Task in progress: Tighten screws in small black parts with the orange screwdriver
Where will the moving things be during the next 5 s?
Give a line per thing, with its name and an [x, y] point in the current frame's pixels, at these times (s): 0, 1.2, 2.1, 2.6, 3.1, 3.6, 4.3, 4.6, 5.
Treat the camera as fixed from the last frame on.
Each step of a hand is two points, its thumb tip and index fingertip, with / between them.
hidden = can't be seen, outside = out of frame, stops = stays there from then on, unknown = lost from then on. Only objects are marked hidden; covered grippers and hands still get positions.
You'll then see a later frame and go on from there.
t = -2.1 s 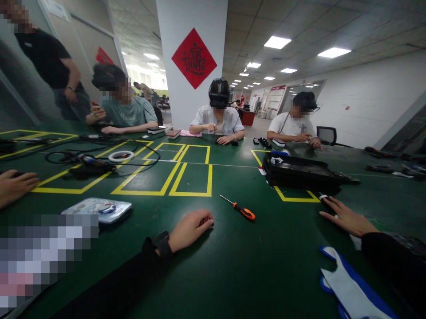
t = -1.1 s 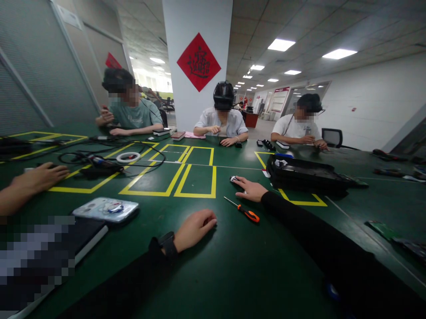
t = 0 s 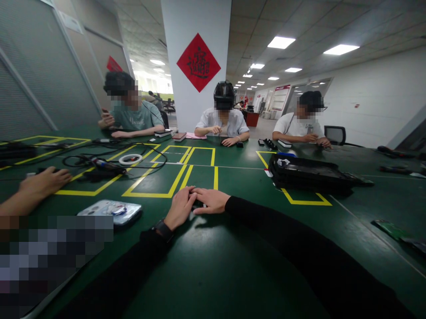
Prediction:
orange and black screwdriver: hidden [248, 213] [249, 212] [247, 213] [250, 210] [252, 210] [243, 205] [243, 207] [243, 211]
small black part with white end: hidden [215, 208] [225, 215] [225, 216] [237, 218] [236, 216] [221, 203] [221, 203] [221, 206]
left hand: [195, 194]/[195, 188] [212, 215]/[219, 208] [226, 224]/[229, 213] [225, 224]/[228, 214] [240, 225]/[242, 213] [239, 218]/[241, 211] [227, 202]/[227, 197] [227, 204]/[228, 200] [232, 209]/[229, 203]
right hand: [195, 214]/[189, 196] [249, 215]/[247, 215] [250, 217]/[246, 218] [248, 218]/[246, 221] [239, 217]/[245, 219] [240, 223]/[248, 222] [247, 204]/[241, 210] [246, 211]/[242, 210] [245, 213]/[241, 215]

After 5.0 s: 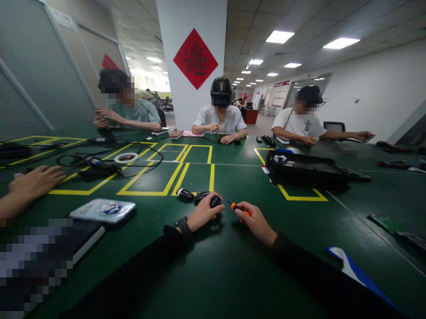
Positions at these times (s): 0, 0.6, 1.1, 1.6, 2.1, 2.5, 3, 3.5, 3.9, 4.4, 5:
small black part with white end: [215, 203] [215, 204] [223, 205] [225, 205] [224, 207] [224, 207] [225, 209] [209, 203] [207, 204] [208, 202] [206, 200]
left hand: [225, 206]/[223, 200] [225, 208]/[222, 205] [229, 213]/[229, 200] [221, 199]/[227, 198] [224, 202]/[229, 197] [224, 202]/[228, 198] [227, 204]/[231, 199] [209, 193]/[217, 196] [208, 190]/[214, 197] [218, 200]/[218, 195] [217, 199]/[215, 198]
right hand: [238, 210]/[235, 212] [236, 211]/[238, 215] [226, 206]/[233, 207] [227, 207]/[232, 209] [228, 208]/[239, 211] [228, 209]/[238, 212] [227, 212]/[240, 213] [242, 202]/[235, 211] [235, 215]/[230, 215] [240, 211]/[235, 213] [236, 214]/[233, 211]

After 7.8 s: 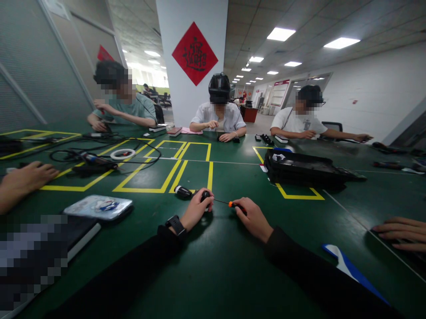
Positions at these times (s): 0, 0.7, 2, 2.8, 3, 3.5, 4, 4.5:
right hand: [238, 209]/[232, 205] [237, 208]/[233, 204] [237, 210]/[233, 204] [237, 209]/[232, 203] [237, 208]/[232, 203] [174, 219]/[163, 204] [101, 245]/[74, 231] [220, 205]/[219, 191]

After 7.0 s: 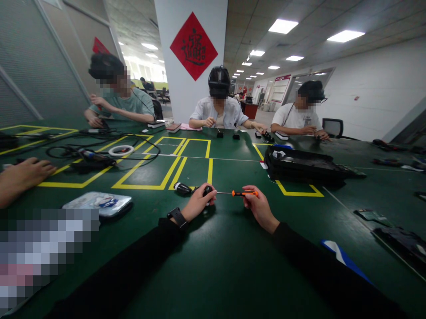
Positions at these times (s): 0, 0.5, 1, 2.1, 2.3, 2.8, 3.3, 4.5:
right hand: [248, 194]/[245, 189] [249, 193]/[245, 191] [247, 195]/[243, 192] [248, 193]/[243, 190] [250, 190]/[241, 192] [246, 191]/[240, 193] [247, 193]/[244, 189] [239, 204]/[237, 197]

